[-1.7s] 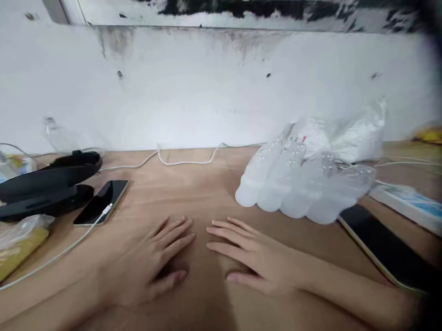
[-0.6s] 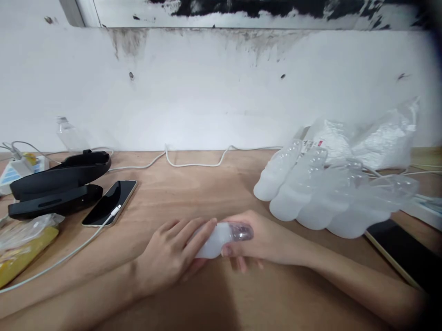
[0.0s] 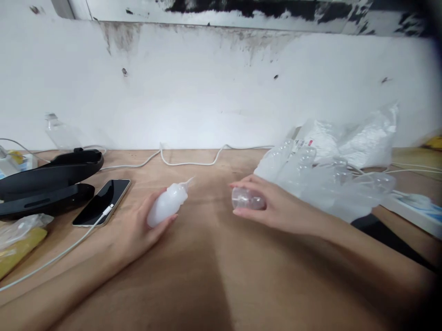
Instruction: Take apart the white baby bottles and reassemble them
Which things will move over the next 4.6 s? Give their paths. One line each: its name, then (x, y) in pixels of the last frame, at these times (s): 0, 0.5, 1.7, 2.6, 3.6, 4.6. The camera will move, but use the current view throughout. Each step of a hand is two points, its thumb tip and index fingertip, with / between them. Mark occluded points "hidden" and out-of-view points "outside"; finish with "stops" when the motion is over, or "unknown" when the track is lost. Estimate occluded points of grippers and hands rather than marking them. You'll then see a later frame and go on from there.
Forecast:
white baby bottle body: (163, 208) (166, 211) (179, 230) (133, 172) stops
clear dome bottle cap: (247, 200) (228, 184) stops
translucent screw ring: (179, 193) (182, 196) (205, 223) (204, 216) (197, 224) (175, 199)
clear silicone nipple: (186, 184) (192, 186) hidden hidden (200, 218) (222, 181)
left hand: (171, 214)/(168, 192) (175, 219)/(172, 195) (192, 246)/(191, 220) (140, 175)/(130, 166) (199, 235)/(201, 215) (176, 204)/(175, 195)
right hand: (238, 206)/(230, 186) (225, 186)/(227, 180) (202, 210)/(190, 217) (211, 223)/(199, 211) (200, 216)/(196, 216) (221, 181)/(219, 180)

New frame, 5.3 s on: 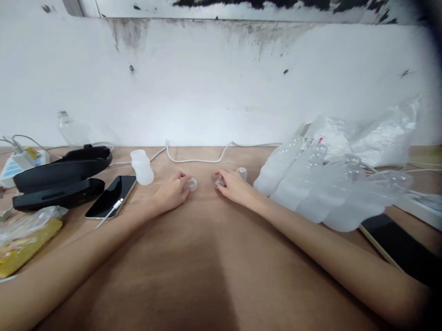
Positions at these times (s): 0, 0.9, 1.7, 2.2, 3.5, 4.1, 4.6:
clear silicone nipple: (219, 181) (220, 181) (219, 179) (218, 181) (225, 178) stops
left hand: (190, 187)/(193, 180) (185, 183)/(181, 177) stops
right hand: (218, 183)/(214, 176) (218, 183)/(214, 171) (218, 182)/(214, 171) (222, 178)/(215, 175) (228, 178)/(225, 177) (230, 178)/(227, 177) (229, 176)/(224, 172)

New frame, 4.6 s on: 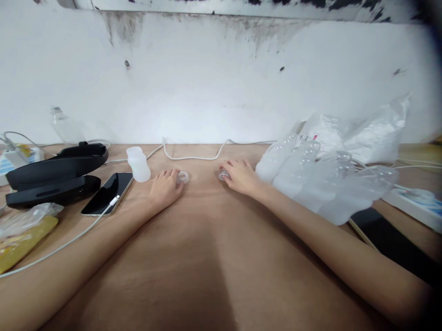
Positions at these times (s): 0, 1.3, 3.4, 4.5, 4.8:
white baby bottle body: (267, 169) (206, 210) hidden (183, 219) (187, 216)
clear dome bottle cap: (288, 144) (233, 190) (236, 175) (244, 182) (244, 182)
left hand: (182, 182)/(179, 175) (212, 223)/(212, 199) unknown
right hand: (225, 174)/(221, 169) (209, 207)/(215, 198) (232, 179)/(235, 160) (206, 233)/(194, 197) (211, 218)/(196, 210)

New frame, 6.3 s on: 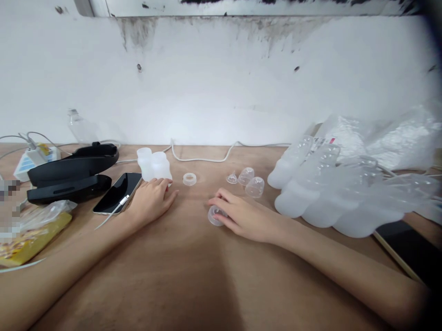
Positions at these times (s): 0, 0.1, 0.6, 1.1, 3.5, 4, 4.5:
clear silicone nipple: (232, 177) (232, 177) (232, 177) (232, 177) (226, 178) (222, 178) (219, 179)
translucent screw ring: (215, 215) (215, 215) (215, 215) (217, 210) (197, 178) hidden hidden
clear silicone nipple: hidden hidden (219, 212) (224, 200) (216, 179) (211, 179) (209, 178)
left hand: (176, 190)/(171, 185) (176, 190)/(171, 185) (177, 189)/(173, 184) (220, 218)/(220, 202) (203, 183)/(203, 169) (215, 177)/(215, 172) (211, 177)/(210, 171)
right hand: (216, 214)/(210, 209) (216, 214)/(210, 209) (216, 213)/(213, 212) (221, 205)/(218, 205) (229, 175)/(224, 178) (226, 174)/(220, 177) (222, 171)/(215, 170)

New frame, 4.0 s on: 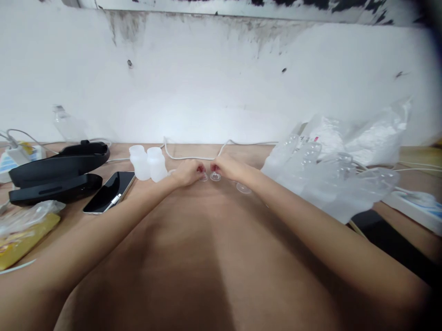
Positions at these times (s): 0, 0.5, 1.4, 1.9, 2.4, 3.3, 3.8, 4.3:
white baby bottle body: (287, 186) (287, 186) (287, 186) (280, 191) hidden hidden (162, 231) (167, 226)
clear dome bottle cap: hidden hidden hidden (310, 158) (301, 173) (282, 204) (242, 195) (239, 195)
left hand: (207, 175)/(208, 170) (204, 175)/(203, 169) (186, 206)/(191, 192) (191, 223)/(193, 223) (209, 240)/(206, 188) unknown

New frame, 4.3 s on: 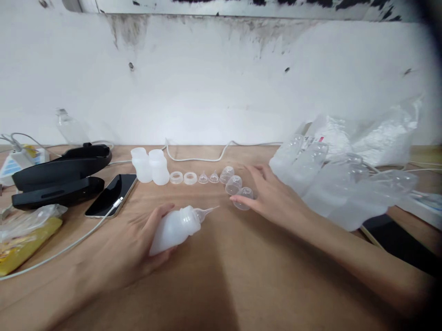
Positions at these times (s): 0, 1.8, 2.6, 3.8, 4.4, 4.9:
white baby bottle body: (169, 231) hidden (134, 177) stops
translucent screw ring: (190, 220) (207, 230) (196, 233) (190, 188) stops
clear silicone nipple: (203, 214) hidden (209, 215) (204, 187) stops
white baby bottle with clear cap: (303, 170) (303, 170) (303, 170) (303, 170) (297, 176) (257, 173)
right hand: (231, 194)/(240, 169) (216, 240)/(197, 222) (209, 215)/(201, 209) (215, 173)/(213, 163) (280, 158)/(302, 150) (278, 146)/(282, 135)

